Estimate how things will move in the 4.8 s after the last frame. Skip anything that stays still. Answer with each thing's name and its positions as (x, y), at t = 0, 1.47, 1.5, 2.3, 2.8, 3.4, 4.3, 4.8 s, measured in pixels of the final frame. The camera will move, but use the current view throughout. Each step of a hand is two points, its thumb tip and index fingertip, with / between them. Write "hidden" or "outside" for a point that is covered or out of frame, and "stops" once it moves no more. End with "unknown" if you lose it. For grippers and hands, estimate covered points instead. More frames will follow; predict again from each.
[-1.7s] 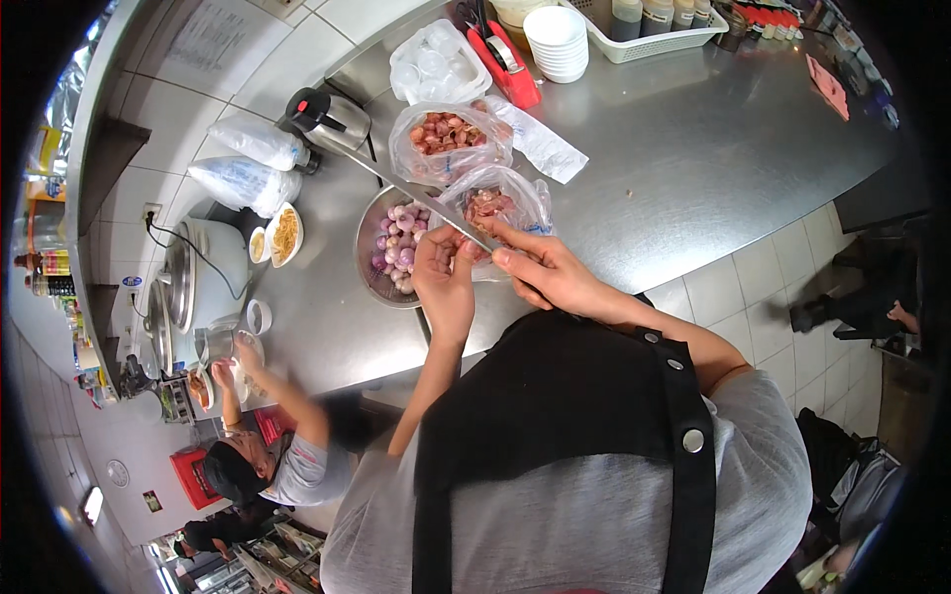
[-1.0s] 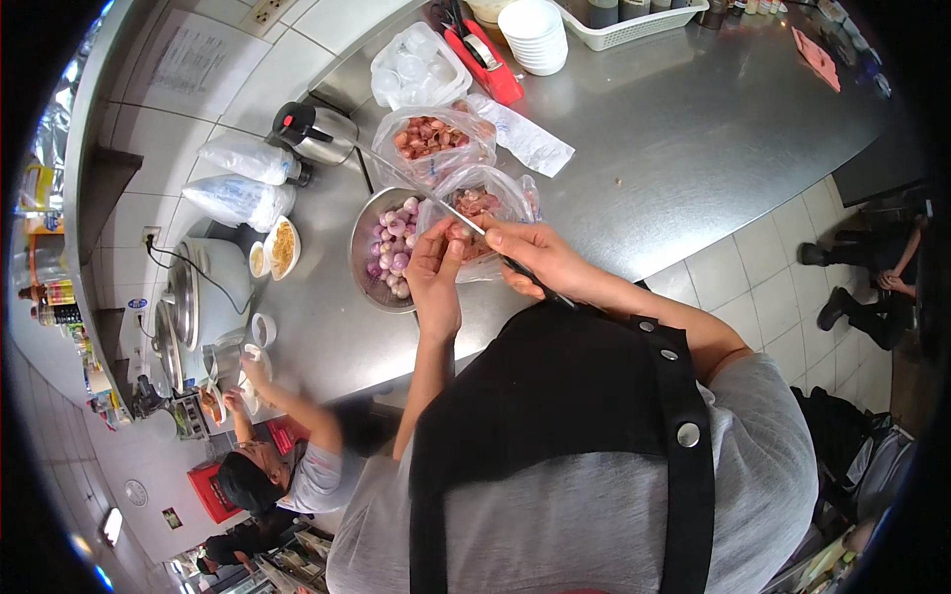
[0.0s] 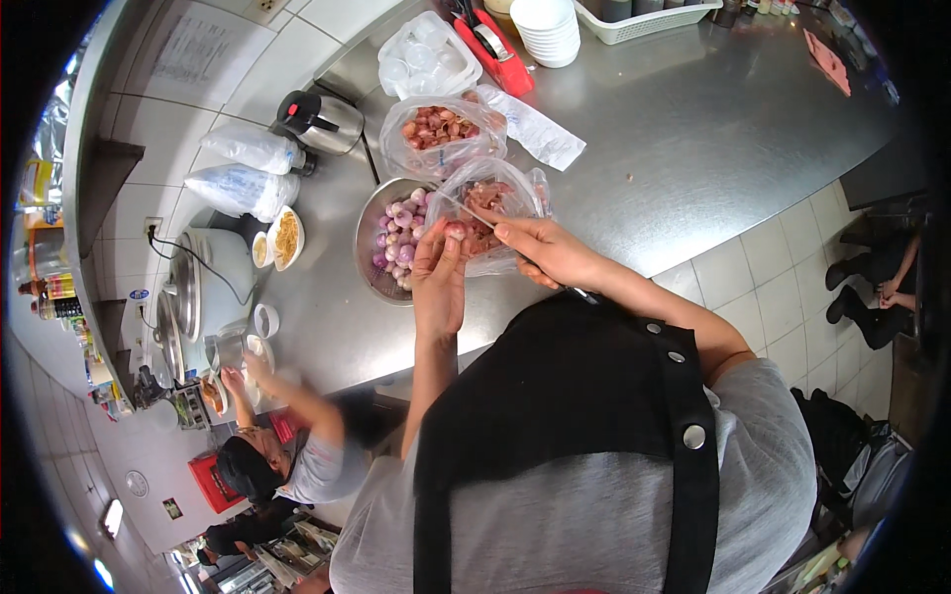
long kitchen knife with black handle: (470, 212) (443, 235) (438, 234) (437, 230) (467, 203) (432, 237) (444, 229) (444, 229)
right hand: (500, 226)/(484, 206) (492, 251)/(478, 217) (491, 254)/(476, 216) (494, 258)/(477, 206) (503, 231)/(495, 209) (493, 267)/(476, 217) (496, 251)/(483, 208) (496, 257)/(477, 215)

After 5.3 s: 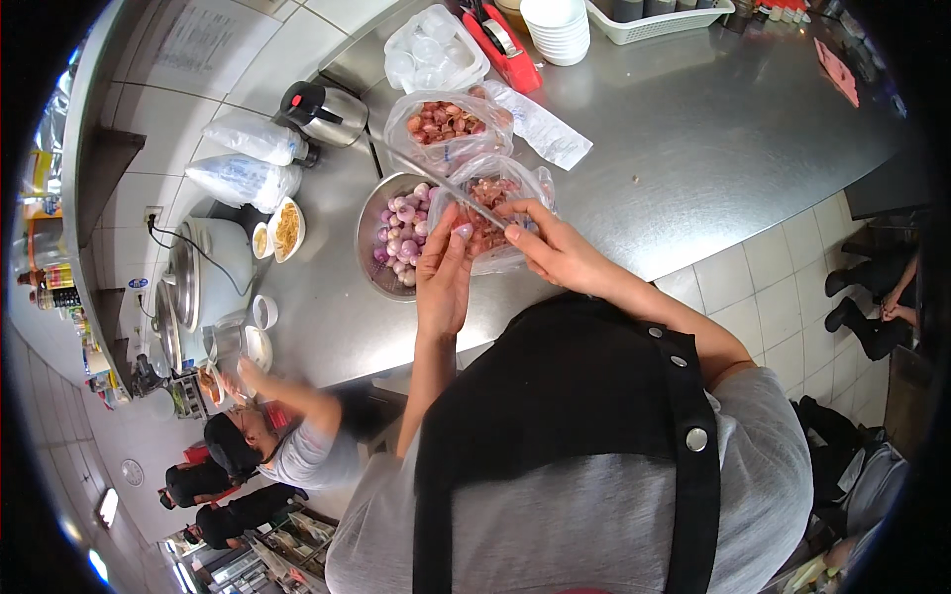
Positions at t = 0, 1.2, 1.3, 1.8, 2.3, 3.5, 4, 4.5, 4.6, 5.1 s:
long kitchen knife with black handle: (470, 203) (471, 214) (471, 208) (480, 199) (442, 229) (492, 205) (441, 217) (484, 206) (466, 215) (442, 229)
right hand: (510, 226)/(497, 209) (503, 229)/(484, 212) (506, 225)/(485, 218) (512, 215)/(500, 235) (494, 260)/(476, 218) (520, 211)/(536, 253) (497, 251)/(478, 218) (511, 226)/(496, 211) (506, 237)/(490, 214) (497, 262)/(479, 216)

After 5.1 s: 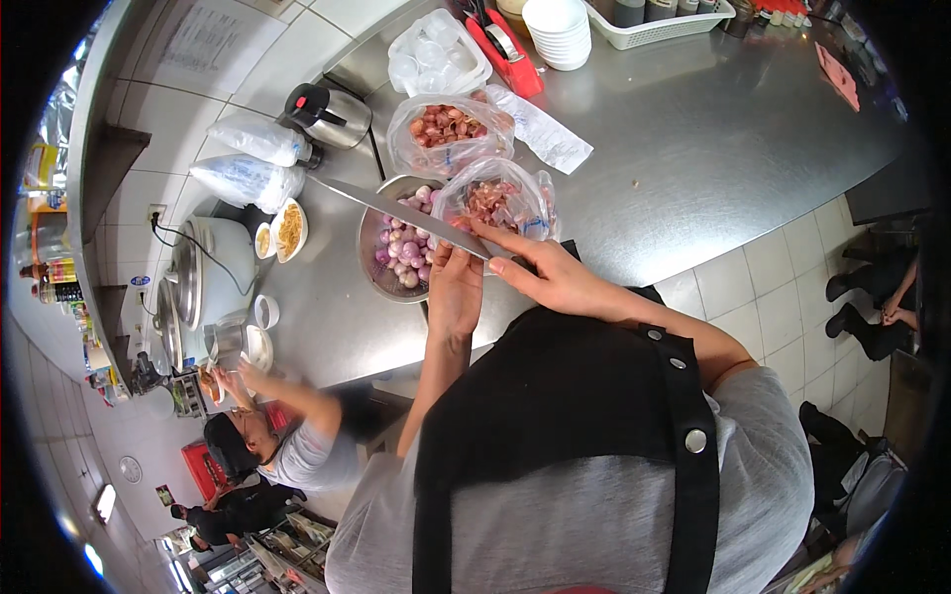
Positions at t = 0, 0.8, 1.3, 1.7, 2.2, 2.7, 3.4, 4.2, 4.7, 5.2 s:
long kitchen knife with black handle: (443, 230) (448, 220) (490, 202) (437, 235) (473, 206) (434, 240) (450, 223) (437, 232) (447, 224) (485, 207)
right hand: (496, 264)/(480, 218) (497, 248)/(481, 220) (513, 215)/(496, 193) (495, 246)/(476, 210) (508, 225)/(496, 210) (490, 265)/(479, 213) (496, 258)/(485, 204) (495, 262)/(480, 209) (496, 250)/(485, 207) (510, 224)/(490, 215)

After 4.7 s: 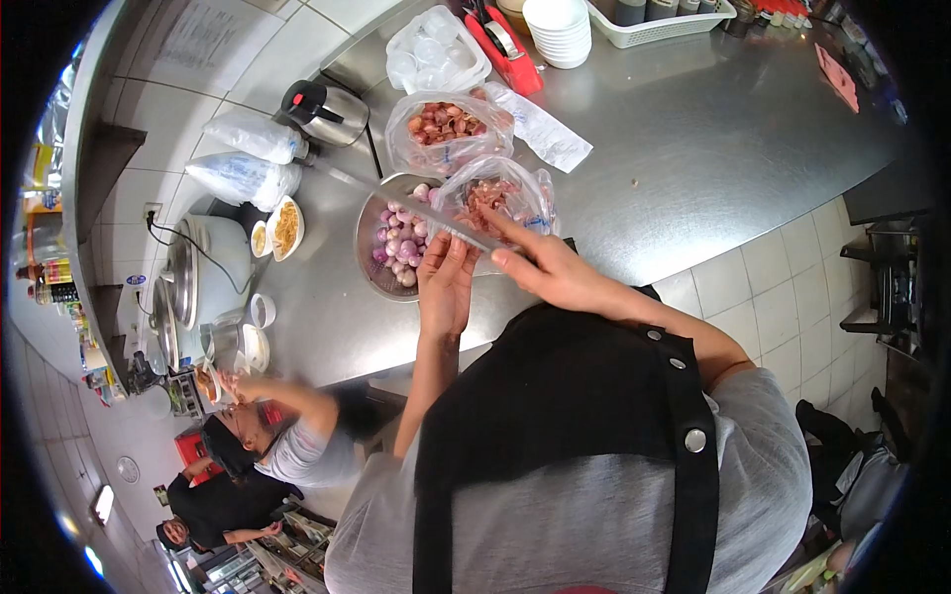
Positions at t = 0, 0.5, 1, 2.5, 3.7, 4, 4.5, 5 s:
long kitchen knife with black handle: (446, 223) (484, 206) (443, 228) (503, 169) (546, 147) (516, 152) (524, 147) (542, 139)
small reddish-brown shallot: hidden hidden hidden hidden hidden hidden (461, 131) (423, 132)
left hand: (456, 237)/(461, 215) (454, 235)/(459, 206) (458, 237)/(456, 211) (413, 221)/(403, 202) (422, 143)/(417, 133) (458, 134)/(456, 128) (473, 134)/(460, 130) (429, 146)/(406, 131)
right hand: (495, 249)/(484, 206) (510, 223)/(489, 214) (497, 251)/(480, 209) (534, 199)/(530, 178) (565, 182)/(559, 150) (561, 196)/(546, 174) (560, 196)/(549, 176) (574, 182)/(558, 163)

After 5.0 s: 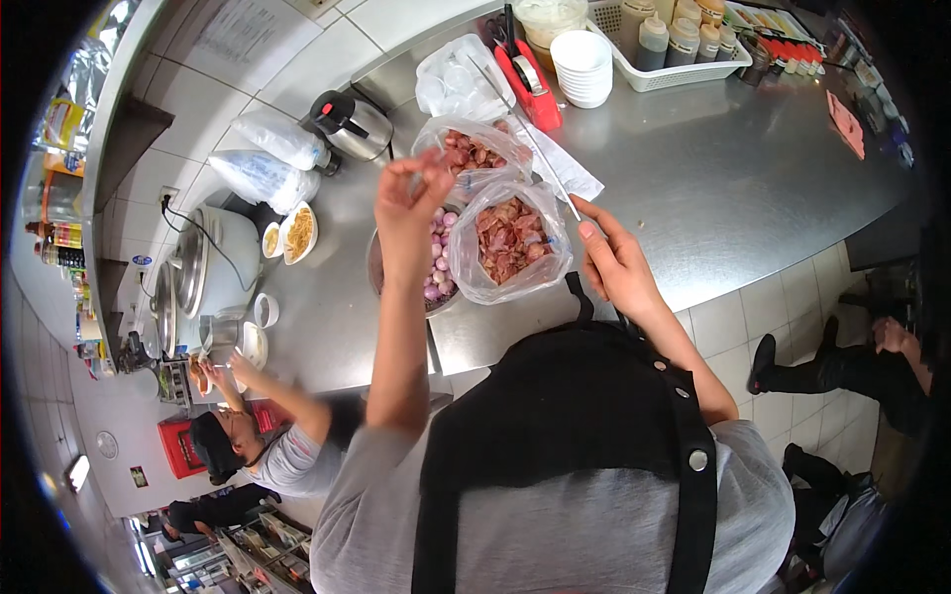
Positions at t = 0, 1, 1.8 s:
long kitchen knife with black handle: (556, 177) (462, 240) (468, 226)
small reddish-brown shallot: (444, 160) hidden (484, 255)
left hand: (450, 174)/(428, 158) (480, 253)/(479, 229) (497, 256)/(484, 242)
right hand: (582, 221)/(569, 200) (520, 282)/(508, 231) (516, 273)/(503, 241)

